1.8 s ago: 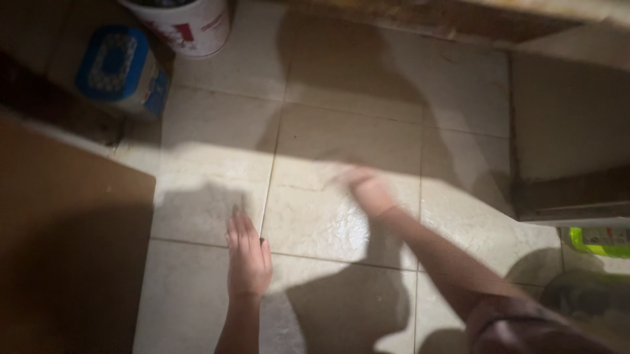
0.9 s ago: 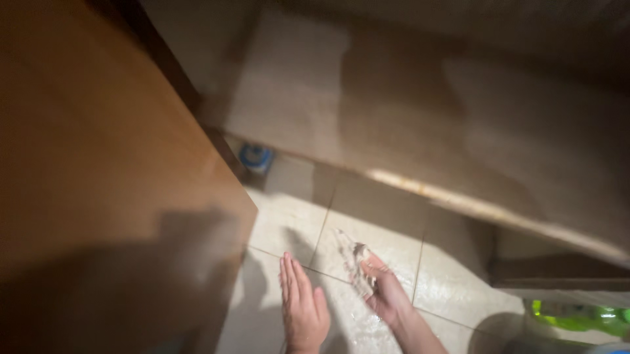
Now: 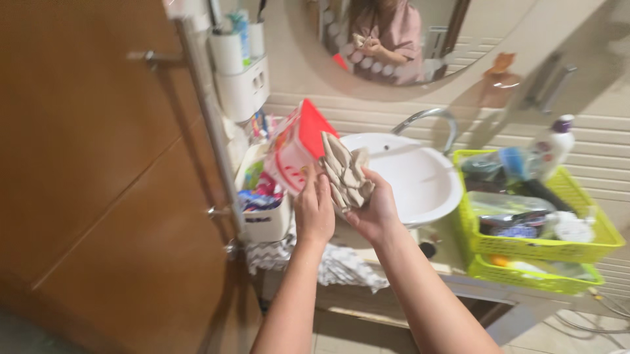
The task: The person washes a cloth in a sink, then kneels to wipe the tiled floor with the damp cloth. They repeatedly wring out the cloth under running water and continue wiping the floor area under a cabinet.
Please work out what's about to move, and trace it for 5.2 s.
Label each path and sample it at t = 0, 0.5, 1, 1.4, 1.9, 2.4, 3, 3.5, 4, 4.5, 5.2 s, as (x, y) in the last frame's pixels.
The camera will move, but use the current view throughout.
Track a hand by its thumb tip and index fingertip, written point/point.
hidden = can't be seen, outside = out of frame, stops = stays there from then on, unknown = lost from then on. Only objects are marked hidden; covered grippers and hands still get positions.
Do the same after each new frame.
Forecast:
beige cloth: (345, 173) (424, 113) (415, 107) (405, 99) (401, 98) (398, 116) (400, 116) (403, 116) (405, 109) (404, 115) (413, 116)
left hand: (323, 177)/(324, 170) (389, 137)/(396, 137) (389, 137)/(392, 139) (393, 130)/(392, 130) (390, 134)/(389, 140) (389, 141)/(386, 144) (389, 145)/(388, 149) (393, 149)/(394, 150) (395, 150)/(395, 146) (399, 155)/(396, 151) (398, 147)/(395, 156)
right hand: (363, 169)/(343, 164) (422, 140)/(414, 141) (464, 133)/(466, 136) (455, 143)/(458, 144) (465, 134)/(465, 138) (393, 151)/(391, 153) (393, 146)/(393, 148) (399, 139)/(395, 141) (397, 140)/(395, 140) (402, 145)/(399, 150) (420, 140)/(416, 139)

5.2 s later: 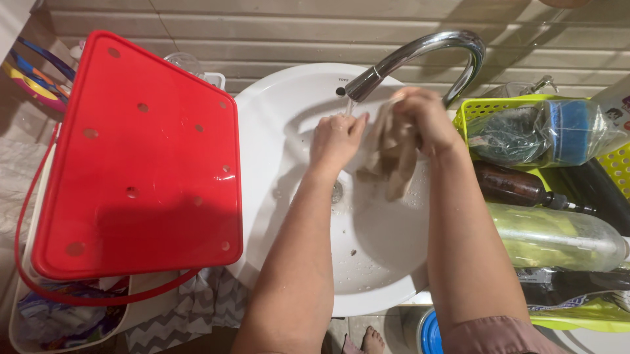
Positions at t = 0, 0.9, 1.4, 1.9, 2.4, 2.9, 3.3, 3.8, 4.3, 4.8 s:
beige cloth: (393, 148) (367, 156) (385, 163) (385, 163) (385, 163) (385, 163) (385, 163) (385, 163) (385, 163) (398, 150)
left hand: (360, 117)/(355, 130) (352, 134)/(356, 130) (346, 142)/(346, 140) (336, 133)/(337, 137) (333, 134)/(341, 134) (344, 124)/(351, 127) (354, 129)/(355, 127) (356, 128)/(352, 131) (356, 123)/(353, 130) (332, 179)/(333, 173)
right hand: (403, 107)/(397, 104) (363, 192)/(351, 185) (340, 184)/(345, 167) (336, 191)/(338, 180) (339, 194)/(336, 190) (369, 136)/(367, 140) (369, 132)/(367, 135) (379, 125)/(380, 123) (379, 130)/(383, 127) (381, 142)/(381, 136)

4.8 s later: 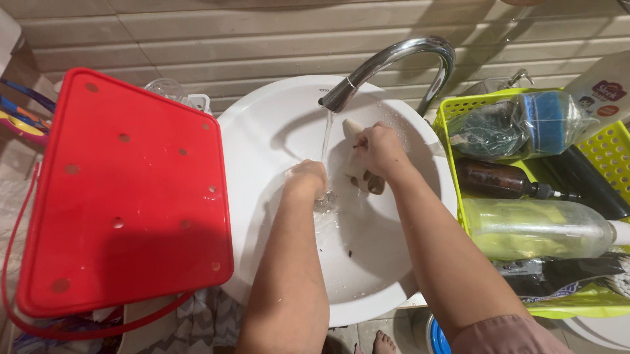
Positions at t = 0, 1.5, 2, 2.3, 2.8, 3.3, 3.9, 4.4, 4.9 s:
beige cloth: (361, 160) (372, 165) (372, 156) (370, 158) (367, 157) (361, 157) (352, 156) (315, 129) (339, 130)
left hand: (316, 192)/(316, 186) (347, 254)/(340, 256) (327, 172)/(330, 180) (330, 187)/(324, 190) (316, 191)/(317, 190) (337, 145)/(335, 157) (346, 153)/(345, 144) (304, 126)/(298, 112) (324, 117)/(335, 120)
right hand: (360, 151)/(359, 144) (357, 146)/(357, 140) (365, 135)/(367, 128) (365, 134)/(366, 128) (364, 132)/(367, 125) (366, 128)/(369, 122) (353, 123)/(351, 122) (356, 119)/(354, 126) (365, 103)/(360, 109)

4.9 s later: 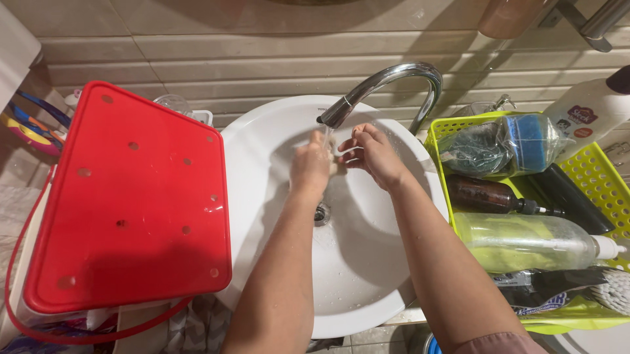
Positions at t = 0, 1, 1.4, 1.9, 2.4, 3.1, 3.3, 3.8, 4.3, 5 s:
beige cloth: (332, 157) (318, 183) (340, 173) (320, 178) (336, 188) (330, 191) (323, 187) (322, 175) (299, 188) (331, 176)
left hand: (319, 145)/(330, 148) (311, 130)/(318, 122) (315, 137)/(320, 130) (313, 128)/(313, 129) (322, 153)/(326, 164) (331, 157)/(335, 159) (325, 156)/(321, 143) (307, 126)/(307, 135) (292, 126)/(290, 126) (330, 133)/(328, 141)
right hand: (358, 133)/(353, 139) (322, 163)/(324, 158) (357, 124)/(351, 132) (332, 138)/(327, 146) (343, 132)/(342, 129) (330, 150)/(331, 140) (332, 148)/(327, 152) (336, 138)/(330, 141) (320, 210)/(326, 203) (345, 155)/(335, 153)

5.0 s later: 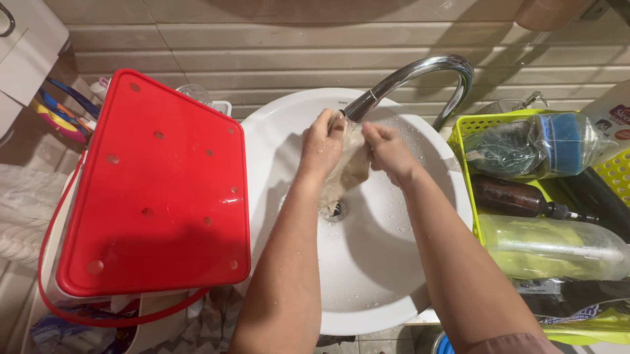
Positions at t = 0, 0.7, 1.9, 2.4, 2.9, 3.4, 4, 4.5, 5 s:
beige cloth: (346, 165) (343, 167) (348, 167) (330, 157) (343, 158) (344, 155) (342, 152) (338, 141) (338, 142)
left hand: (348, 122)/(345, 129) (351, 141)/(337, 141) (351, 137)/(340, 135) (334, 137)/(335, 119) (337, 126)/(342, 131) (338, 126)/(338, 136) (321, 126)/(309, 130) (325, 117)/(337, 119) (340, 127)/(335, 119)
right hand: (361, 144)/(351, 143) (349, 141)/(347, 144) (355, 144)/(348, 148) (333, 211)/(333, 202) (353, 131)/(342, 140) (340, 133)/(331, 137) (343, 132)/(332, 139) (354, 139)/(345, 129) (371, 155)/(352, 136)

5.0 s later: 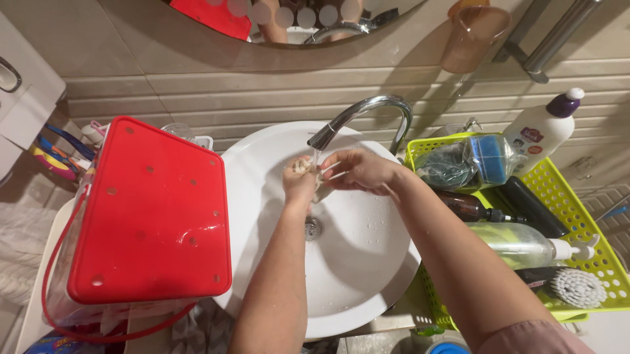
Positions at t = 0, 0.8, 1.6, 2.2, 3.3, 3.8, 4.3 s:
beige cloth: (313, 179) (323, 190) (305, 201) (308, 208) (318, 179) (319, 181) (315, 186)
left hand: (313, 166)/(308, 159) (327, 163)/(331, 163) (312, 180)/(306, 180) (315, 186)/(311, 186) (324, 160)/(324, 165) (320, 159)/(318, 162) (315, 164)/(314, 166)
right hand: (341, 188)/(322, 173) (342, 155)/(341, 151) (326, 262)/(320, 251) (296, 267)/(299, 265) (424, 129)/(422, 130) (394, 143)/(401, 144) (408, 134)/(414, 138)

